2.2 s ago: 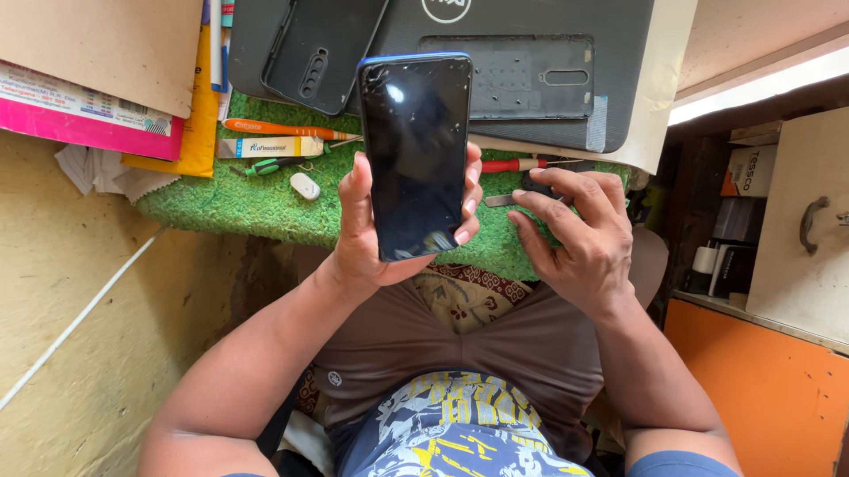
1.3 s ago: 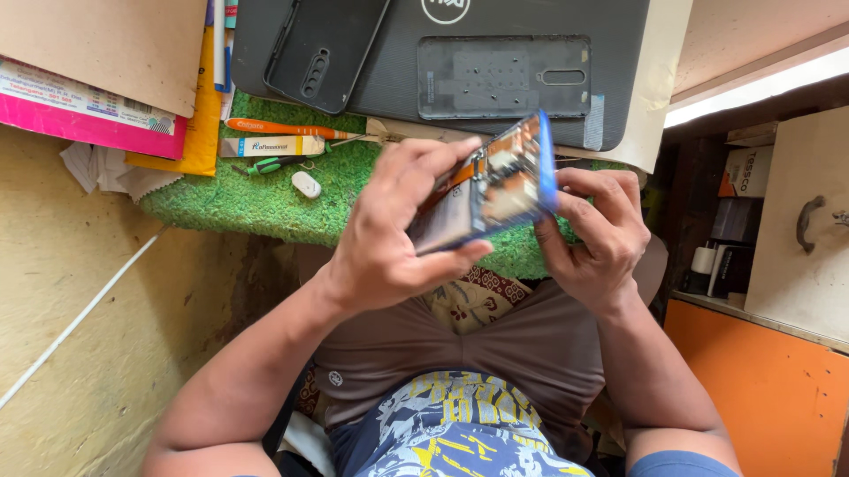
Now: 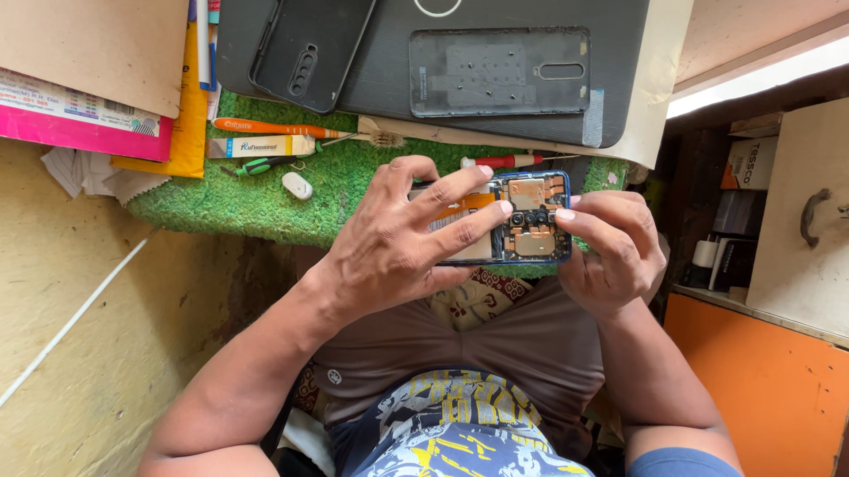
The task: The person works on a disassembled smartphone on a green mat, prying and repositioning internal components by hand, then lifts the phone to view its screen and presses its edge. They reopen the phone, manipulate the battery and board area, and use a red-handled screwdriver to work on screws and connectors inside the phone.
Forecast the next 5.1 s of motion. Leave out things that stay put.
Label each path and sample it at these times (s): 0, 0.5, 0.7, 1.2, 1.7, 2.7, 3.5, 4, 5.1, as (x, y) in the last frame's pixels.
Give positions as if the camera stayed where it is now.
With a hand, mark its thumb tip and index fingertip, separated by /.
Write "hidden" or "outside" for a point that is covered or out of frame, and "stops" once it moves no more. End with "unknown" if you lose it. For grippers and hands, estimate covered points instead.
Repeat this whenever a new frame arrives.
blue smartphone with its back cover off: (486, 219) (486, 225) (490, 231) (494, 232) (458, 167) (451, 172) (451, 176) (457, 172) (459, 183)
left hand: (462, 275)/(509, 208) (461, 278)/(510, 215) (459, 277)/(509, 239) (477, 283)/(515, 237) (402, 189)/(450, 140) (385, 177)/(458, 161) (388, 178)/(463, 169) (395, 179)/(464, 166) (397, 194)/(475, 173)
right hand: (563, 225)/(567, 213) (540, 231)/(545, 234) (542, 240)/(551, 243) (559, 238)/(558, 238) (534, 175)/(550, 124) (505, 185)/(492, 182) (503, 188)/(493, 182) (509, 181)/(497, 177) (510, 184)/(499, 186)

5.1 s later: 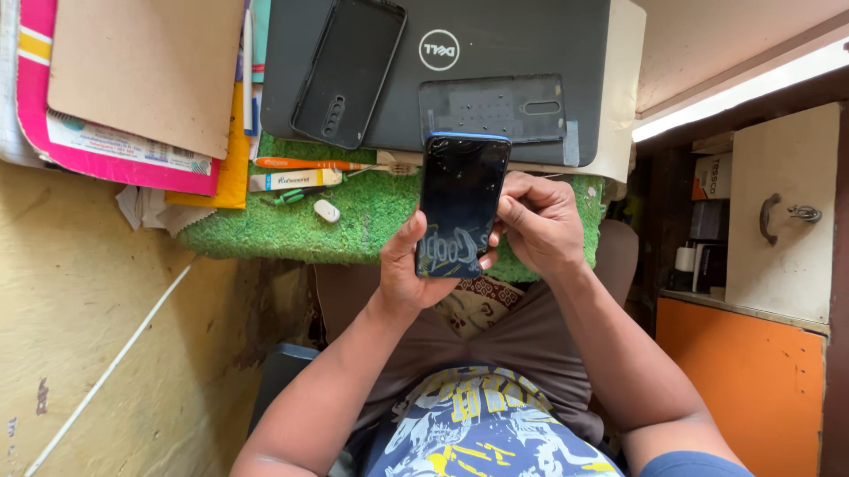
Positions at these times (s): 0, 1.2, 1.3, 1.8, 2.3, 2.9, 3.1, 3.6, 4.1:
blue smartphone with its back cover off: (462, 204) (464, 203) (465, 204) (464, 201) (465, 200) (462, 200) (460, 199) (463, 200) (497, 209)
left hand: (410, 215)/(475, 194) (413, 212)/(474, 195) (413, 211)/(474, 199) (414, 210)/(473, 190) (416, 209)/(476, 187) (410, 204)/(476, 197) (409, 203)/(476, 195) (412, 205)/(475, 197) (492, 259)/(497, 205)
right hand: (506, 203)/(496, 205) (507, 202)/(496, 204) (506, 202)/(496, 203) (508, 198)/(496, 201) (507, 198)/(496, 199) (507, 200)/(495, 201) (510, 198)/(497, 201) (520, 195)/(504, 185) (590, 221)/(537, 168)

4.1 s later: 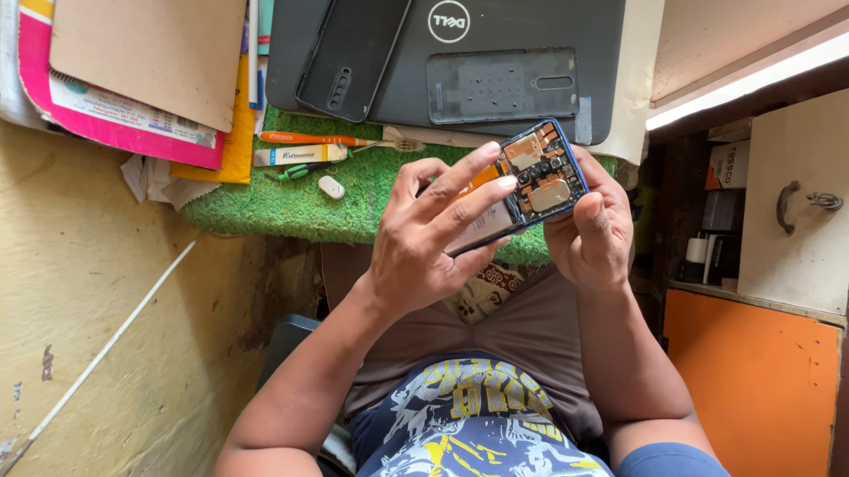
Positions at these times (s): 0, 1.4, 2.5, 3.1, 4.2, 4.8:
blue smartphone with its back cover off: (504, 189) (508, 204) (499, 202) (504, 204) (501, 205) (483, 188)
left hand: (498, 241)/(505, 184) (492, 252)/(527, 224) (496, 234)/(493, 200) (497, 240)/(494, 190) (497, 240)/(491, 200) (483, 218)/(474, 188)
right hand: (600, 202)/(547, 149) (585, 211)/(559, 172) (509, 202)/(518, 189) (509, 206)/(523, 193) (511, 209)/(520, 199) (489, 215)/(490, 175)

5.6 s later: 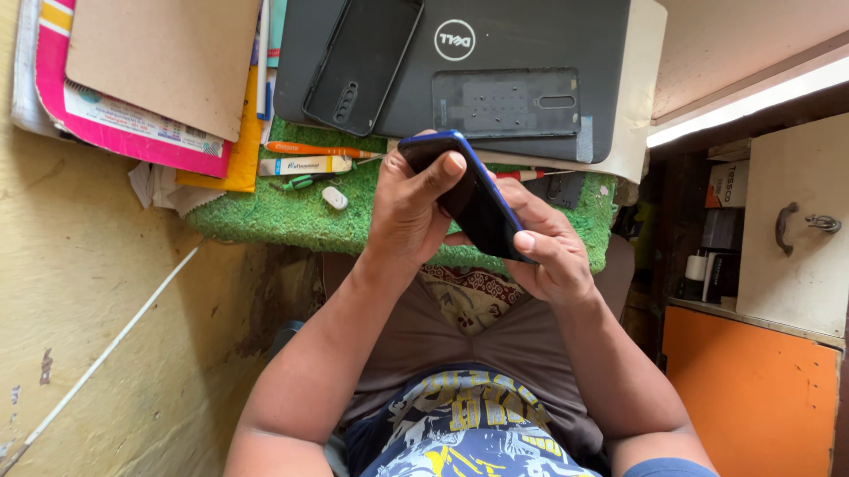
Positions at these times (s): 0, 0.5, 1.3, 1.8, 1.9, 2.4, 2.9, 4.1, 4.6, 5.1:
blue smartphone with its back cover off: (471, 196) (461, 191) (455, 186) (455, 187) (457, 186) (456, 186) (458, 184) (458, 183) (457, 183) (473, 164)
left hand: (454, 158)/(458, 154) (453, 151)/(442, 153) (439, 142)/(431, 148) (443, 142)/(433, 146) (443, 142)/(433, 146) (444, 143)/(436, 143) (444, 142)/(436, 142) (443, 140)/(436, 145) (445, 140)/(436, 144) (431, 130)/(458, 128)
right hand: (527, 238)/(481, 201) (460, 234)/(501, 170) (452, 234)/(490, 169) (453, 234)/(493, 168) (454, 234)/(493, 168) (455, 234)/(493, 168) (455, 234)/(493, 169) (456, 235)/(493, 166) (456, 234)/(492, 165) (458, 223)/(521, 135)

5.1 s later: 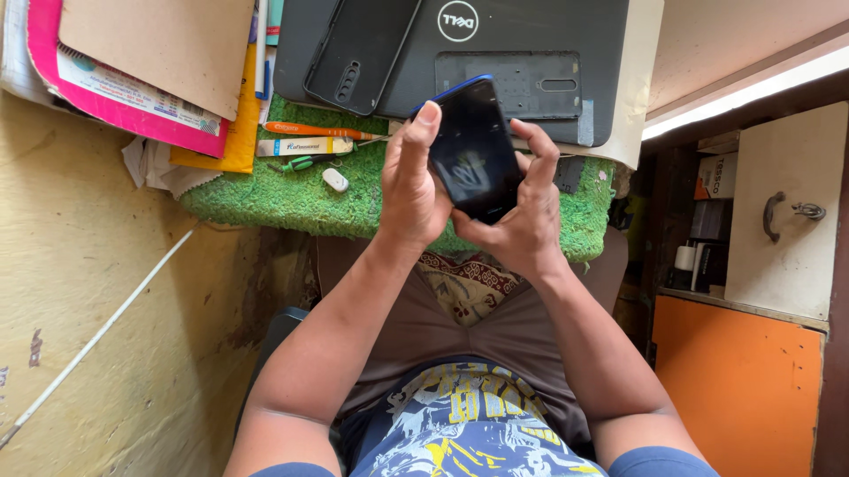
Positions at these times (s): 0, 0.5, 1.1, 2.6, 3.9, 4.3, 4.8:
blue smartphone with its back cover off: (472, 150) (469, 144) (449, 138) (470, 167) (477, 207) (474, 206) (460, 191)
left hand: (431, 114)/(458, 113) (415, 141)/(492, 129) (389, 118)/(486, 125) (429, 167)/(498, 149) (490, 256)/(529, 188) (488, 255)/(523, 187) (488, 236)/(505, 172)
right hand: (456, 210)/(520, 121) (434, 216)/(535, 101) (471, 241)/(578, 120) (557, 195)/(559, 188) (561, 195)/(566, 189) (563, 196)/(565, 189) (577, 192)/(575, 187)

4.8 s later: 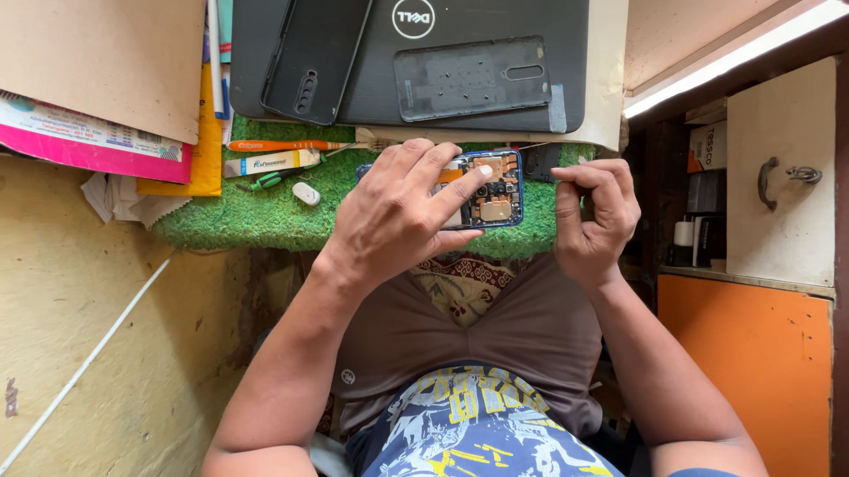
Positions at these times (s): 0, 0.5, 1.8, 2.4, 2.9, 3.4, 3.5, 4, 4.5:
blue smartphone with its back cover off: (442, 191) (426, 180) (464, 195) (427, 163) (428, 165) (438, 166) stops
left hand: (475, 234)/(484, 166) (460, 221)/(468, 152) (476, 251)/(487, 171) (371, 143)/(465, 138) (371, 145)/(464, 135) (378, 142)/(470, 130) stops

